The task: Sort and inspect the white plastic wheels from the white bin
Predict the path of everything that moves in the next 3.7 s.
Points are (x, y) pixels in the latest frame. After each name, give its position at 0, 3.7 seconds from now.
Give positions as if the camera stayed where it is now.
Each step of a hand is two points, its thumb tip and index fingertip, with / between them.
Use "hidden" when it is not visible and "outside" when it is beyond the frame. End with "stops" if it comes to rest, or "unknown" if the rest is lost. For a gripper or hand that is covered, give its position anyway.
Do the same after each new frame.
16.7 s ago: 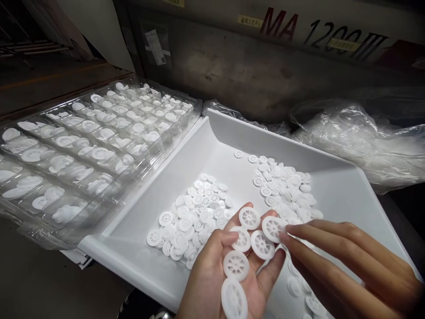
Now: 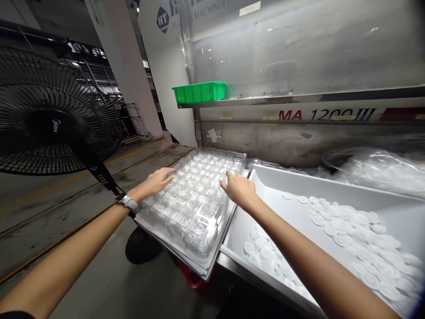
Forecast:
clear plastic tray: (196, 195) (205, 198)
left hand: (174, 180)/(174, 172) (329, 282)/(319, 259)
right hand: (222, 185)/(228, 180) (347, 302)/(326, 280)

